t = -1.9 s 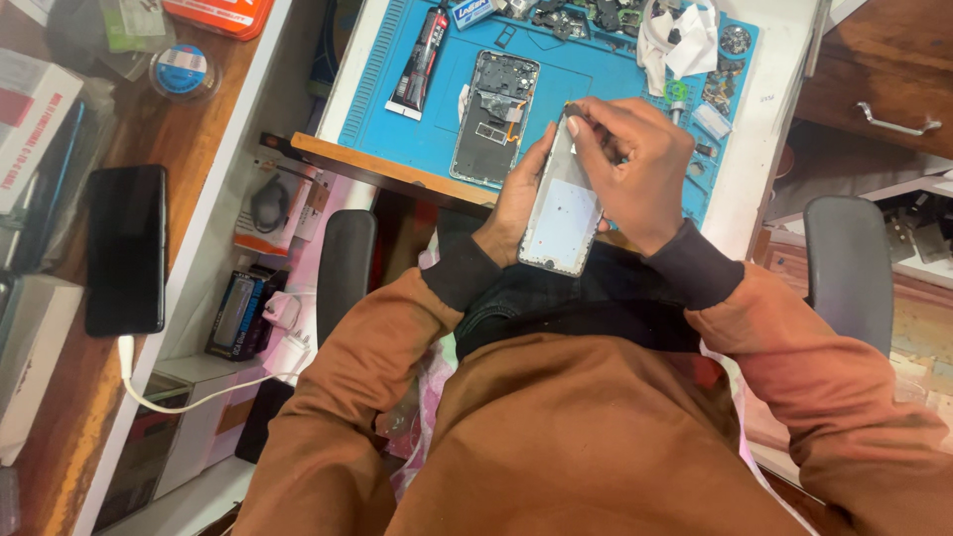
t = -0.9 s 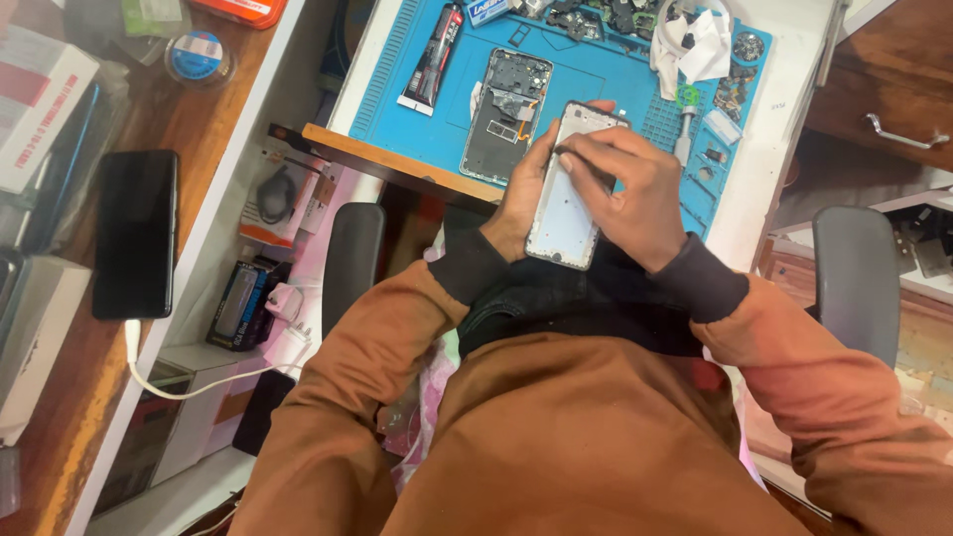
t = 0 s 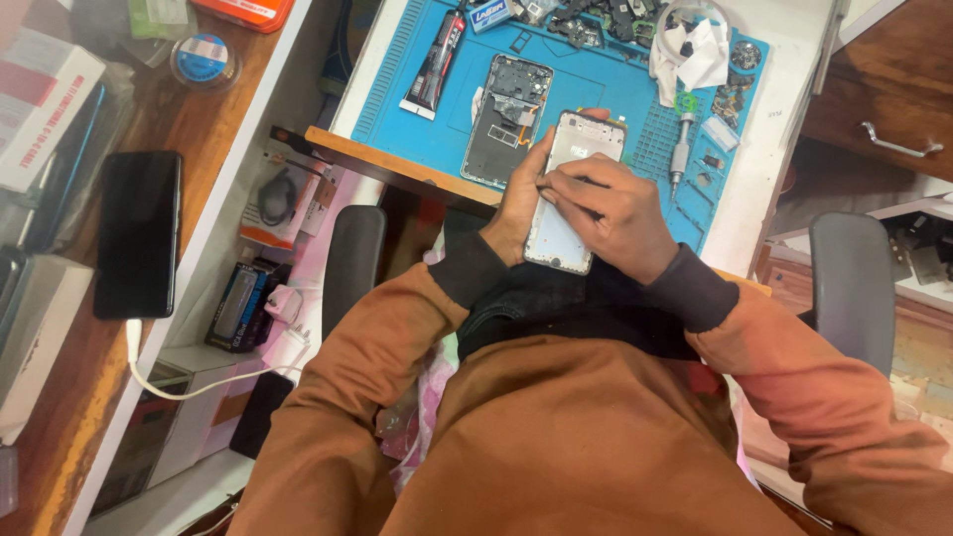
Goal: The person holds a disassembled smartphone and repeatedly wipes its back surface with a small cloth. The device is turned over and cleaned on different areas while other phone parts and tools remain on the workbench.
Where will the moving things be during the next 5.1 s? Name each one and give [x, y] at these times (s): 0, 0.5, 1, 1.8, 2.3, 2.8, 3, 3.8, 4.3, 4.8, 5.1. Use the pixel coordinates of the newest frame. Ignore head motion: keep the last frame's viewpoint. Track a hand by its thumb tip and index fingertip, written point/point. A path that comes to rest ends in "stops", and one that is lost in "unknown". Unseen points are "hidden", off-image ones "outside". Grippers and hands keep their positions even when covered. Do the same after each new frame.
silver smartphone frame: [573, 192] [574, 187] [571, 190] [569, 187] [569, 189] [568, 183] [567, 182] [566, 181] [563, 178] [563, 175] [565, 171]
small dark scraper blade: [543, 183] [557, 158] [549, 169] [553, 161] [544, 177] [545, 173] [544, 181] [538, 194] [536, 195] [538, 194] [545, 183]
left hand: [551, 123]/[601, 115] [551, 119]/[606, 109] [548, 120]/[600, 113] [551, 121]/[603, 114] [551, 121]/[600, 115] [537, 116]/[593, 111] [541, 116]/[596, 114] [538, 113]/[596, 108] [533, 112]/[585, 100] [531, 111]/[583, 98] [539, 113]/[597, 93]
right hand: [551, 194]/[551, 179] [563, 174]/[563, 151] [558, 181]/[555, 164] [560, 172]/[560, 155] [553, 190]/[552, 175] [550, 187]/[550, 172] [551, 189]/[549, 177] [545, 204]/[545, 193] [540, 206]/[539, 192] [544, 203]/[541, 188] [549, 197]/[550, 178]

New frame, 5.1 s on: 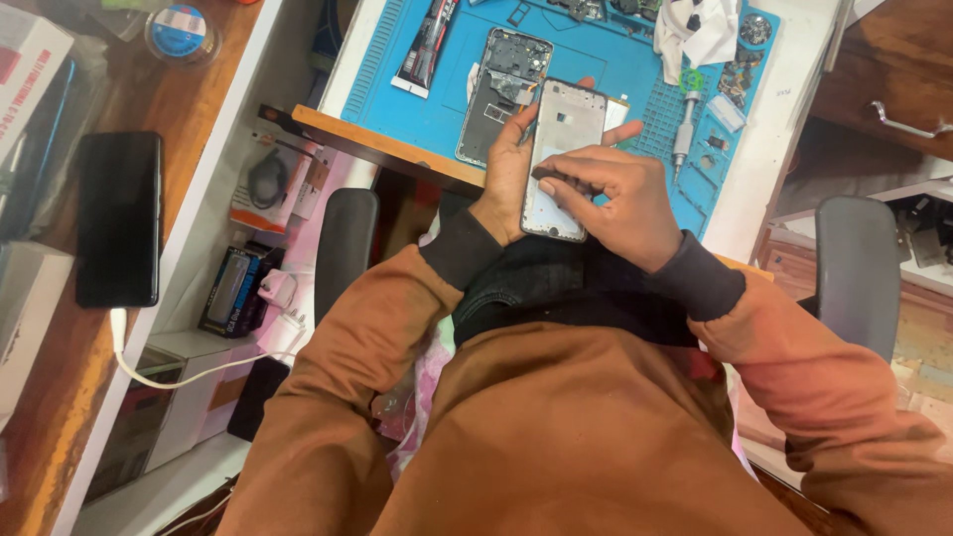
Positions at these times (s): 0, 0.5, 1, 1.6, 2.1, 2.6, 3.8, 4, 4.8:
small dark scraper blade: [542, 173] [541, 173] [536, 187] [540, 176] [539, 181] [530, 191] [547, 163] [545, 164] [533, 192]
right hand: [546, 187]/[547, 167] [546, 185]/[546, 166] [543, 198]/[541, 185] [545, 188]/[544, 170] [544, 191]/[543, 177] [537, 202]/[538, 190] [552, 177]/[554, 157] [551, 177]/[553, 156] [541, 201]/[539, 190]

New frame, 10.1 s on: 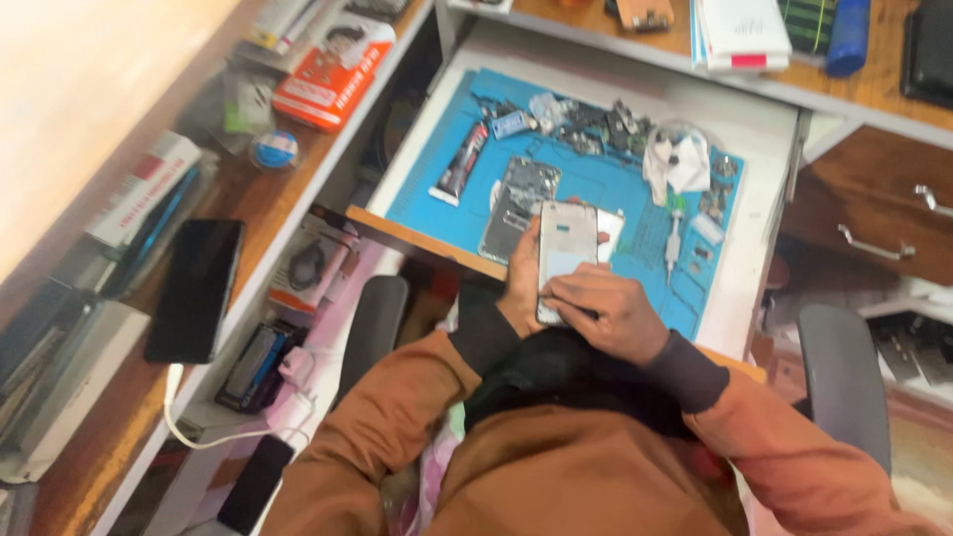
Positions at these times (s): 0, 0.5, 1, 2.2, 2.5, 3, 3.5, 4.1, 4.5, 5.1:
silver smartphone frame: [566, 264] [567, 258] [571, 249] [562, 228] [572, 226] stops
small dark scraper blade: [546, 296] [547, 289] hidden [597, 232] [559, 253] [550, 253] [550, 249] [551, 245] [552, 244] [545, 258]
left hand: [538, 213]/[580, 203] [541, 207]/[586, 196] [547, 195]/[594, 180] [533, 191]/[588, 185] [540, 190]/[600, 185] [541, 185]/[599, 178] stops
right hand: [552, 306]/[548, 292] [551, 298]/[547, 283] [640, 216]/[623, 218] [603, 242]/[603, 222] [570, 266]/[565, 242] [558, 265]/[553, 246] [558, 259]/[555, 241] [559, 257]/[557, 238] [561, 255]/[558, 237] [553, 270]/[548, 254]

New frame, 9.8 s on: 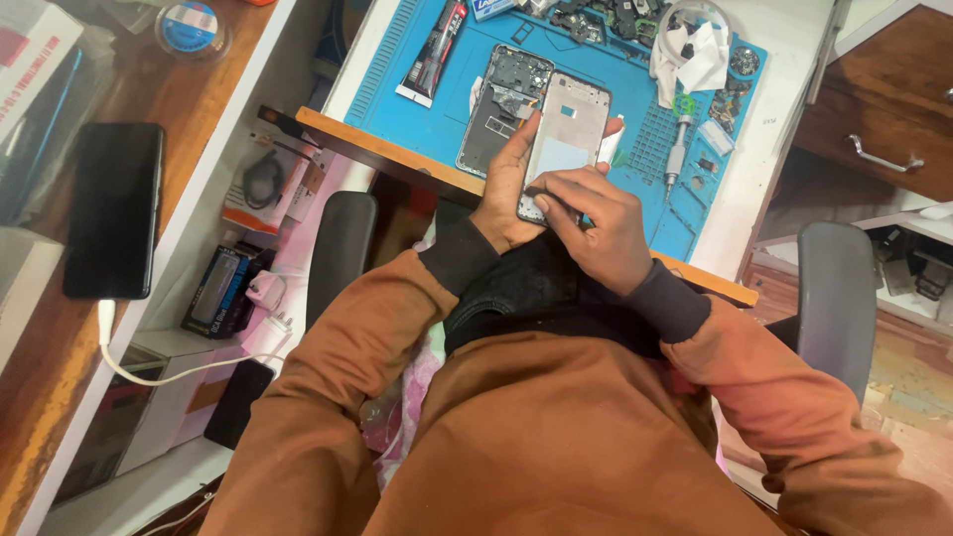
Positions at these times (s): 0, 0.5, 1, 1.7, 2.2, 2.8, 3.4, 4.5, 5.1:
right hand: [541, 202]/[541, 183] [534, 207]/[533, 193] [541, 205]/[538, 190] [540, 205]/[538, 190] [539, 210]/[534, 195] [539, 203]/[539, 189] [542, 217]/[532, 200] [541, 206]/[537, 195] [543, 203]/[541, 182]

